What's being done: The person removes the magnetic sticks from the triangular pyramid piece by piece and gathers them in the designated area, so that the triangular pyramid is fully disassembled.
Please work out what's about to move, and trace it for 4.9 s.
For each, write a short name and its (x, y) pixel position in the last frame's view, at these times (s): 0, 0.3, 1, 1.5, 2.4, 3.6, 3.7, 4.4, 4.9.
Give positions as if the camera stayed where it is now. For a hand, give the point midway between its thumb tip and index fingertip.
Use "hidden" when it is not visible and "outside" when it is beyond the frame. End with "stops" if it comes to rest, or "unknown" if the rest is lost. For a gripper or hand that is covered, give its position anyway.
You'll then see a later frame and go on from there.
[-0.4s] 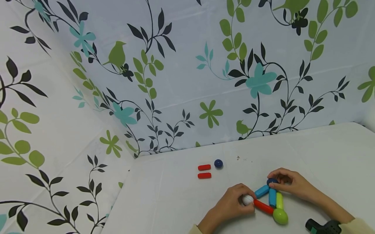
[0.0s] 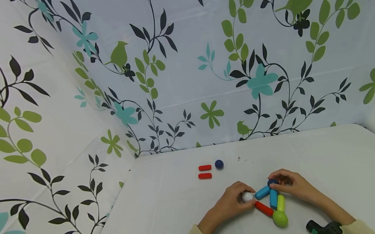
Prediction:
white ball: (248, 197) (246, 194) (233, 185) (224, 178) (221, 175) stops
light blue magnetic stick: (262, 192) (263, 192) (263, 192) (263, 192) (263, 192) (257, 196) (257, 195) (250, 199) (251, 199)
light blue magnetic stick: (274, 199) (274, 199) (274, 199) (274, 199) (274, 199) (266, 204) (266, 204) (258, 209) (259, 211)
dark blue ball: (272, 184) (273, 184) (273, 184) (273, 184) (273, 184) (269, 190) (269, 190) (264, 196) (264, 197)
red magnetic stick: (264, 209) (264, 209) (264, 209) (264, 209) (264, 209) (262, 217) (262, 216) (263, 225) (264, 226)
lime green ball: (280, 219) (280, 219) (280, 219) (280, 219) (280, 219) (280, 224) (280, 223) (282, 228) (282, 228)
lime green magnetic stick: (281, 203) (281, 203) (281, 203) (281, 203) (281, 203) (276, 206) (276, 207) (275, 213) (276, 215)
left hand: (252, 196) (249, 194) (234, 184) (223, 175) (221, 173) (247, 190) (248, 192) (252, 198) (253, 199)
right hand: (267, 181) (267, 181) (267, 181) (267, 181) (267, 181) (266, 188) (266, 188) (261, 195) (261, 195)

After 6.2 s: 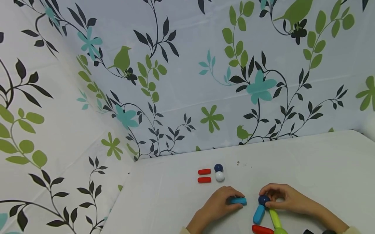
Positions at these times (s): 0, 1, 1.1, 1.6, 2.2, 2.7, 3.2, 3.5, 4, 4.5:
light blue magnetic stick: (238, 201) (210, 189) (209, 189) (206, 188) stops
light blue magnetic stick: (259, 214) (259, 214) (259, 214) (259, 214) (259, 213) (258, 213) (258, 213) (259, 215) (255, 212) (249, 206)
left hand: (240, 200) (211, 188) (210, 188) (207, 186) (204, 186) (206, 186) (210, 185) (215, 189) (228, 197) (235, 201)

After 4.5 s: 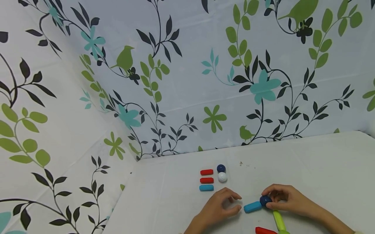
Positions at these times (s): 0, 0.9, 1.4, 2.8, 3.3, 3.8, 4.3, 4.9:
light blue magnetic stick: (253, 207) (248, 211) (247, 214) (226, 209) (214, 204) (206, 201) stops
left hand: (238, 202) (246, 209) (247, 211) (227, 207) (216, 202) (207, 199) stops

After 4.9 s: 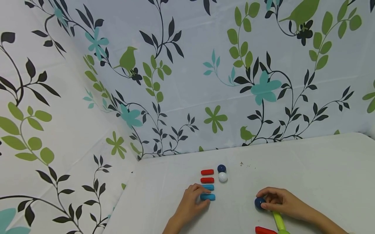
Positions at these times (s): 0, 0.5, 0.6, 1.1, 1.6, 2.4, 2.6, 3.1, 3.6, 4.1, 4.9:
dark blue ball: (260, 203) (260, 204) (260, 204) (260, 204) (260, 204) (254, 204) (251, 203) (239, 197) (229, 192) (225, 188) (228, 190)
left hand: (207, 196) (213, 196) (216, 196) (230, 200) (247, 201) (252, 204) (250, 203) (238, 197) (227, 191) (224, 187) (230, 190)

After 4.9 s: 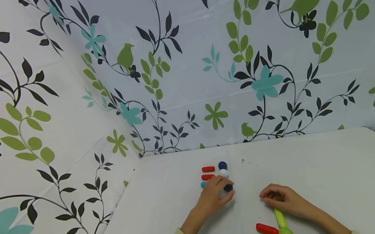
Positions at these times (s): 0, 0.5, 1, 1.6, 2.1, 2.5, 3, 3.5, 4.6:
red magnetic stick: (267, 229) (267, 229) (267, 229) (260, 220) (259, 219) (256, 215) (256, 215) (255, 215) (249, 215)
lime green ball: (286, 231) (286, 231) (286, 231) (277, 228) (275, 228) (272, 225) stops
lime green magnetic stick: (280, 218) (280, 218) (280, 218) (277, 217) (276, 212) stops
left hand: (231, 188) (245, 202) (259, 221) (253, 216) (254, 215) (252, 213) (258, 217) (258, 216) (252, 216)
right hand: (260, 198) (260, 198) (260, 199) (260, 200) (261, 209) (265, 217) stops

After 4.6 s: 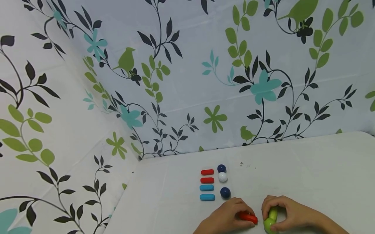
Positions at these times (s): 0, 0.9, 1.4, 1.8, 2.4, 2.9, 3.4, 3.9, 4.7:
red magnetic stick: (248, 218) (229, 217) (215, 213) (208, 210) stops
lime green ball: (270, 226) (270, 226) (270, 226) (269, 225) (268, 225) (261, 224) (259, 225) (258, 227) (256, 226)
left hand: (251, 219) (231, 219) (218, 214) (210, 209) (208, 207) (208, 207) (211, 207) (217, 211) (238, 220)

